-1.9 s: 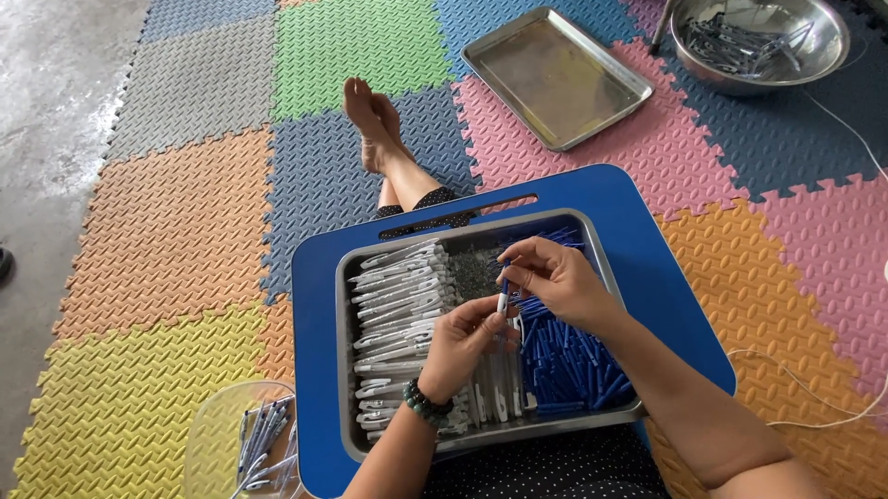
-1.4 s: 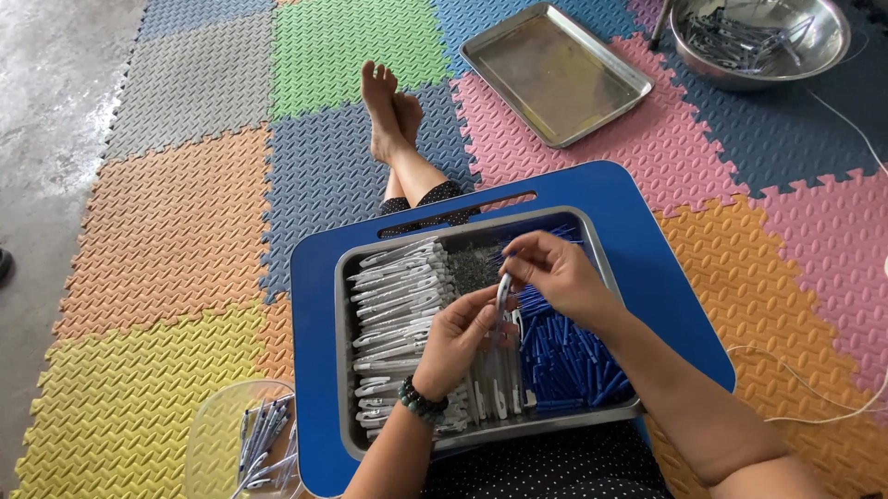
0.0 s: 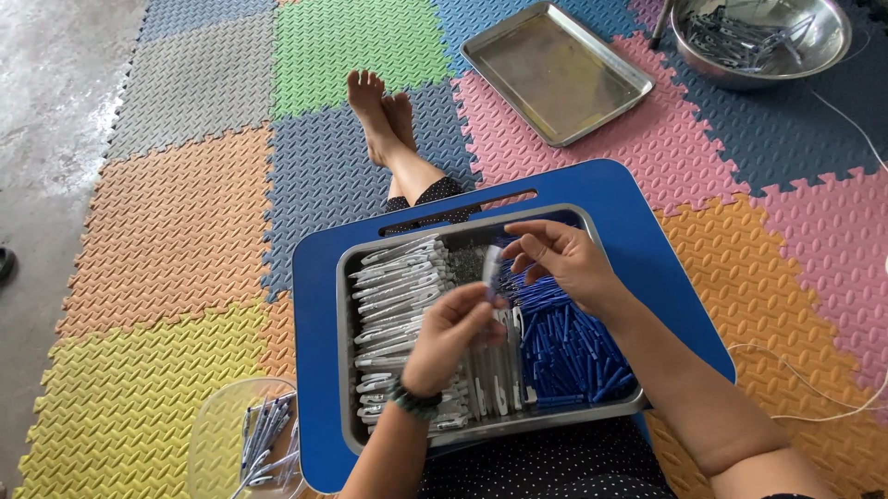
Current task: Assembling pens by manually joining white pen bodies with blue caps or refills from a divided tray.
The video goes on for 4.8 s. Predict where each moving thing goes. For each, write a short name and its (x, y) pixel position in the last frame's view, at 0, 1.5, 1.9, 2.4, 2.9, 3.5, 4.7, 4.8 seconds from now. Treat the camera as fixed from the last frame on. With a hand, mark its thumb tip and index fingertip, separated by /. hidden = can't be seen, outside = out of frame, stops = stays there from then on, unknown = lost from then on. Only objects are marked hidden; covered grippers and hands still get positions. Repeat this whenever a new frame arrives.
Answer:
white pen barrel: (490, 281) (288, 459) stops
white pen barrel: hidden hidden hidden (502, 320) (485, 321) (482, 303) (504, 320) (506, 317)
left hand: (484, 304)/(490, 286) (534, 319)/(529, 293) (528, 328)/(514, 308) (525, 326)/(521, 307) (487, 312)/(487, 292) (477, 291)/(477, 270) (502, 313)/(497, 286) (504, 317)/(500, 284)
right hand: (524, 239)/(509, 233) (520, 263)/(521, 253) (514, 265)/(514, 252) (513, 271)/(517, 266) (505, 310)/(506, 304) (499, 279)/(503, 277) (514, 308)/(506, 302) (520, 314)/(509, 303)

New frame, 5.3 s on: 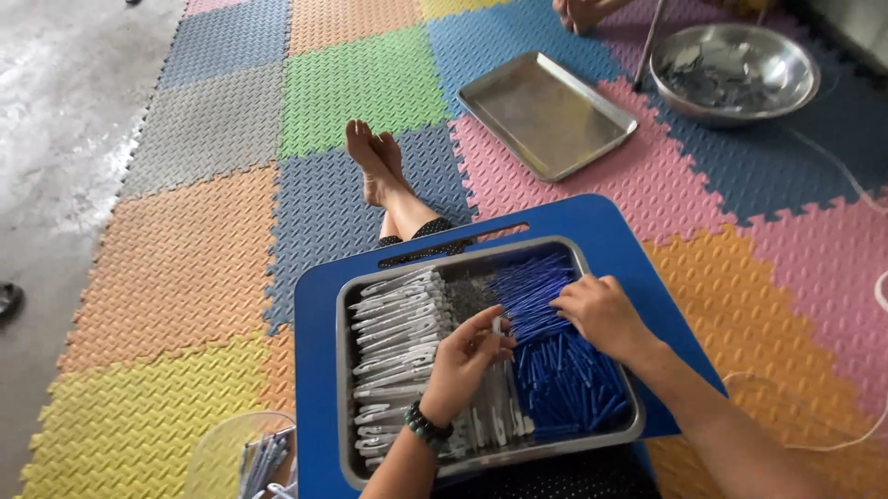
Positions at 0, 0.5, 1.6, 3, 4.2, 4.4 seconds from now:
blue ink refill: hidden (544, 302) (515, 282) hidden hidden hidden
left hand: (497, 341)/(501, 309) (499, 339)/(501, 310) (493, 334)/(493, 302) (479, 323)/(476, 289) (494, 329)/(497, 302) (494, 328)/(498, 300)
right hand: (565, 313)/(554, 301) (559, 304)/(555, 296) (523, 266)/(523, 252) (542, 298)/(538, 291) (515, 286)/(515, 253) (510, 284)/(504, 258)

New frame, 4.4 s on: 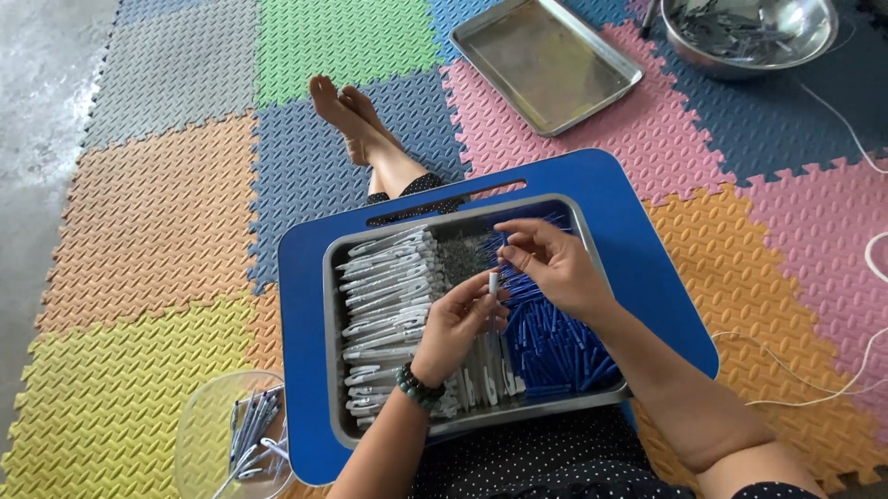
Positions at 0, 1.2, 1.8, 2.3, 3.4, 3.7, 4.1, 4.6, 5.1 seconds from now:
white pen barrel: (493, 294) (492, 299) (498, 290) (500, 290) (500, 293) (500, 293) (477, 283) (194, 405) (235, 471)
left hand: (488, 297)/(492, 269) (489, 299)/(496, 281) (495, 308)/(501, 292) (494, 307)/(500, 291) (499, 310)/(504, 294) (496, 309)/(504, 295) (474, 304)/(481, 286) (208, 424)/(201, 418) (333, 330)/(323, 306)
right hand: (505, 252)/(499, 225) (497, 258)/(486, 230) (513, 239)/(506, 215) (511, 237)/(508, 236) (509, 244)/(510, 255) (510, 244)/(506, 255) (536, 210)/(527, 218) (496, 274)/(497, 270) (515, 278)/(503, 271)

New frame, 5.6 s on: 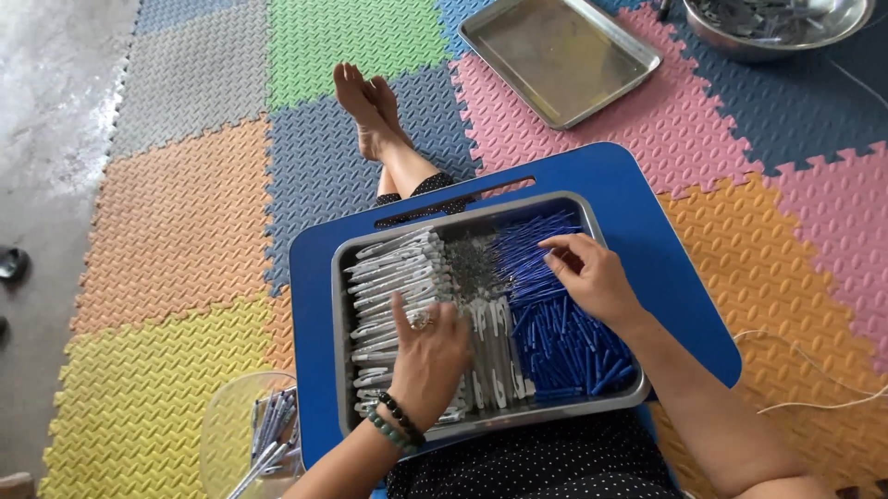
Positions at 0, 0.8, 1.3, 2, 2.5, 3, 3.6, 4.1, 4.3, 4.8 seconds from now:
white pen barrel: hidden (472, 320) (494, 300) (500, 304) (501, 309) (481, 304) (484, 305) (504, 318) (502, 316) (478, 303)
blue ink refill: hidden hidden hidden hidden hidden hidden (541, 262) (536, 263) (514, 283) hidden
left hand: (452, 345)/(459, 324) (467, 322)/(478, 290) (500, 306)/(494, 282) (502, 312)/(499, 286) (497, 313)/(498, 283) (476, 300)/(475, 265) (480, 302)/(481, 268) (504, 320)/(514, 285) (500, 318)/(505, 277) (470, 299)/(474, 270)
right hand: (549, 262)/(541, 248) (554, 259)/(549, 242) (520, 266)/(520, 245) (504, 291)/(502, 278) (517, 292)/(505, 283) (552, 272)/(553, 269) (568, 250)/(564, 249) (561, 230)/(556, 225) (522, 266)/(511, 266) (526, 327)/(524, 323)

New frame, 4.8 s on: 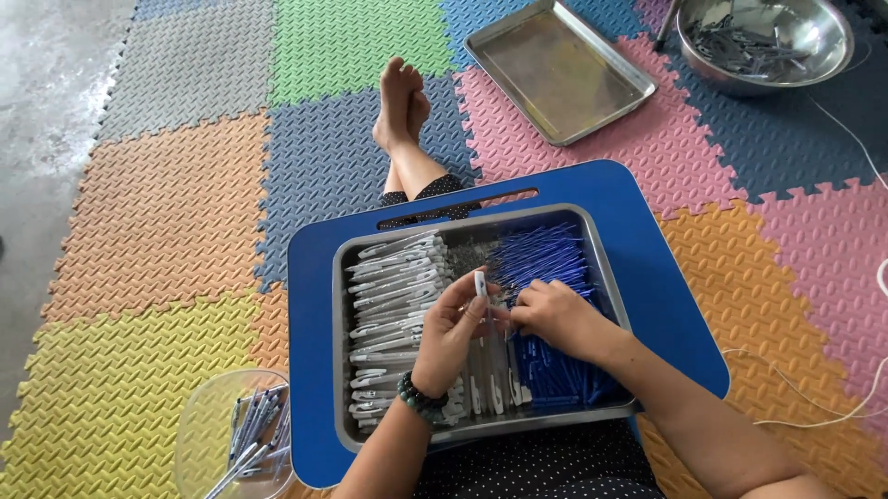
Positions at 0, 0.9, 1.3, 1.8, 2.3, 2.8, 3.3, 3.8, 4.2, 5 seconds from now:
white pen barrel: (483, 301) (492, 305) (503, 309) (504, 311) (513, 301) (513, 299) (513, 300) (511, 298) (226, 330) (229, 477)
blue pen plunger cap: hidden (515, 277) (511, 276) (511, 273) (525, 255) (523, 256) (523, 259) (521, 256) hidden hidden
left hand: (476, 297)/(480, 268) (490, 305)/(487, 268) (498, 315)/(502, 278) (498, 312)/(506, 294) (504, 321)/(511, 302) (504, 320)/(512, 305) (506, 322)/(515, 307) (508, 320)/(515, 304) (261, 358)/(246, 342) (338, 323)/(326, 293)
right hand: (524, 329)/(523, 324) (522, 283)/(510, 268) (524, 275)/(509, 268) (513, 276)/(508, 255) (529, 241)/(518, 234) (527, 245)/(520, 253) (525, 252)/(522, 263) (529, 248)/(511, 247) (501, 292)/(499, 287) (495, 294)/(495, 286)

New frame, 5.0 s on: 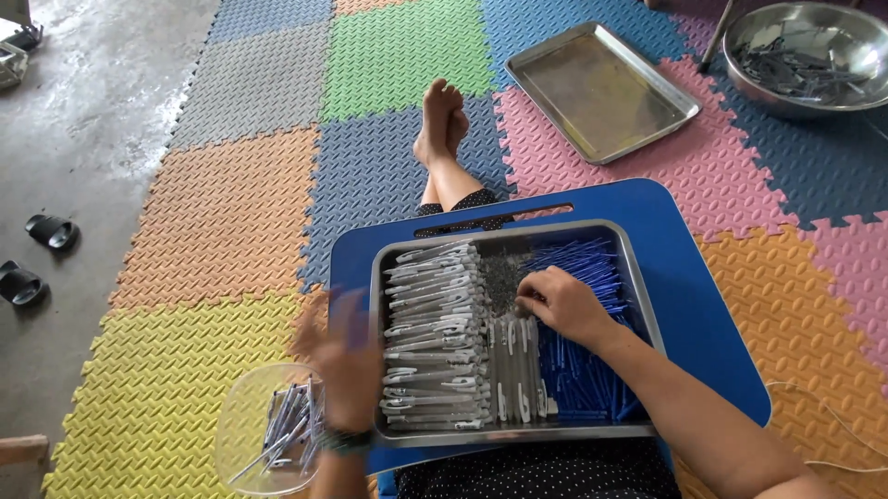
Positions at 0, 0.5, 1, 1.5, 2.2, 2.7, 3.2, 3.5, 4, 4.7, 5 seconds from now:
white pen barrel: hidden hidden (540, 323) (500, 282) (525, 282) (524, 303) (515, 304) (513, 298) (515, 308) (524, 315) (514, 311)
blue ink refill: hidden hidden hidden hidden hidden hidden hidden (553, 269) (587, 263) (548, 260) hidden
left hand: (372, 321)/(363, 292) (536, 342)/(518, 328) (524, 306)/(520, 300) (455, 286)/(453, 289) (480, 302)/(480, 301) (531, 337)/(532, 295) (529, 334)/(526, 299) (520, 328)/(516, 299) (519, 325)/(521, 300) (527, 333)/(530, 306) (515, 322)/(519, 300)
right hand: (523, 303)/(523, 295) (529, 296)/(527, 289) (539, 275)/(536, 269) (573, 264)/(573, 258) (573, 271)/(574, 256) (571, 279)/(562, 259) (577, 286)/(574, 281) (576, 271)/(574, 261) (597, 247)/(621, 200) (554, 256)/(562, 218) (551, 274)/(533, 268)

